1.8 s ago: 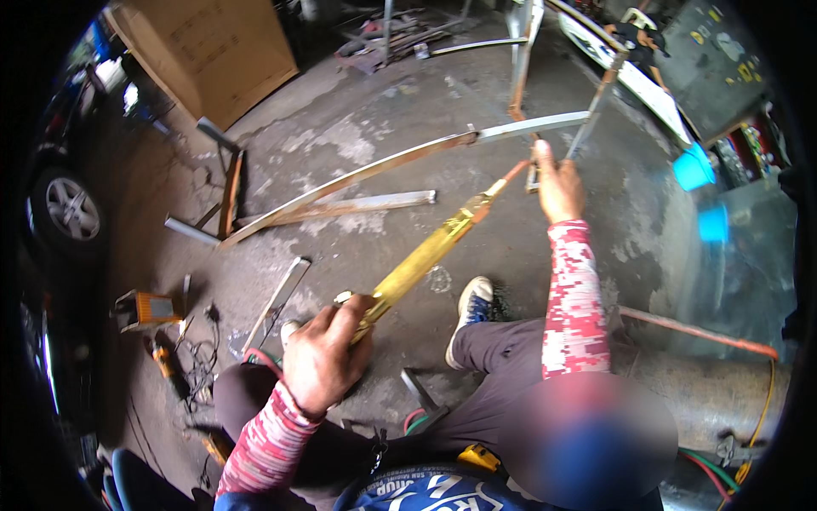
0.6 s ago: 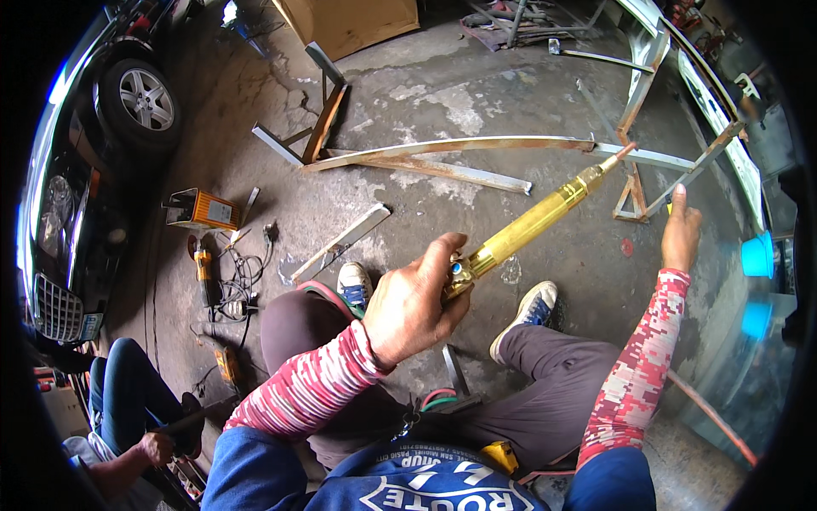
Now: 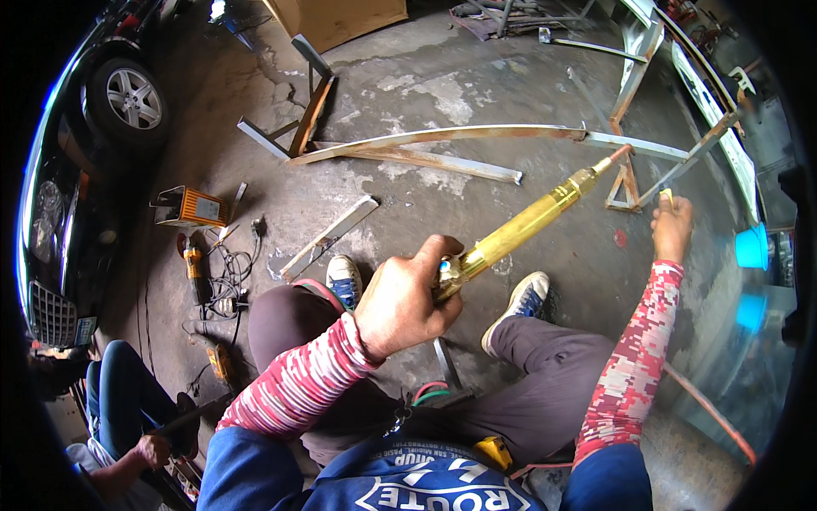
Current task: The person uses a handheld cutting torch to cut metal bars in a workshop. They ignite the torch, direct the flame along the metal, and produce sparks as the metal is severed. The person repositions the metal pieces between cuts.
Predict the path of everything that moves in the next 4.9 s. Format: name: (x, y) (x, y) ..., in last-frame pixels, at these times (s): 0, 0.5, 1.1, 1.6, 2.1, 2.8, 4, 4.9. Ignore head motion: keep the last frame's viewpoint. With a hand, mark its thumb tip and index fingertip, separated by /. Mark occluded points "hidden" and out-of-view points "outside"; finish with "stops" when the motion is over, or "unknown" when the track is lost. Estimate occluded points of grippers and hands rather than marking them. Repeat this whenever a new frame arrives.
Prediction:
brass cutting torch: (523, 225) (495, 176) (524, 210) (523, 233) (502, 153) (495, 159) (517, 166) (517, 176)
yellow lighter: (666, 202) (626, 175) (626, 183) (634, 187) (495, 198) (461, 193) (483, 176) (492, 182)
left hand: (451, 294)/(457, 248) (433, 254)/(415, 217) (437, 279)/(447, 241) (433, 290)/(449, 255) (446, 250)/(418, 216) (441, 246)/(430, 221) (457, 217)/(449, 201) (481, 241)/(467, 212)
right hand: (661, 194)/(664, 202) (625, 173)/(621, 179) (629, 175)/(626, 182) (635, 171)/(648, 194) (464, 188)/(462, 208) (436, 194)/(446, 207) (466, 177)/(463, 192) (477, 188)/(473, 200)

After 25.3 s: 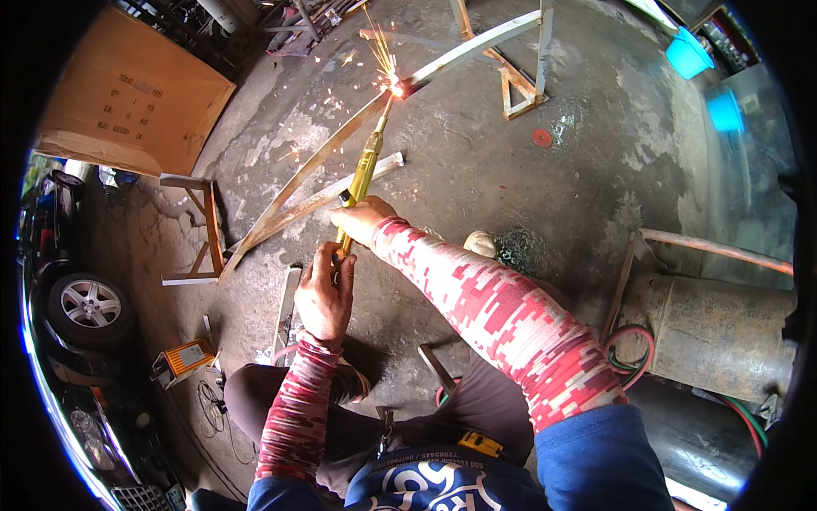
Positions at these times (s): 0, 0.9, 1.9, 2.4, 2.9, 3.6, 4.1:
brass cutting torch: (364, 176) (363, 175) (365, 175) (346, 176) (315, 175) (315, 167) (315, 163)
left hand: (351, 259)/(335, 245) (349, 259)/(335, 245) (344, 261)/(337, 240) (323, 262)/(323, 247) (276, 211)/(297, 208) stops
right hand: (336, 215)/(350, 223) (334, 216)/(349, 219) (336, 214)/(348, 223) (323, 217)/(353, 229) (321, 171)/(316, 194) (317, 169)/(322, 194) (312, 172)/(318, 195)

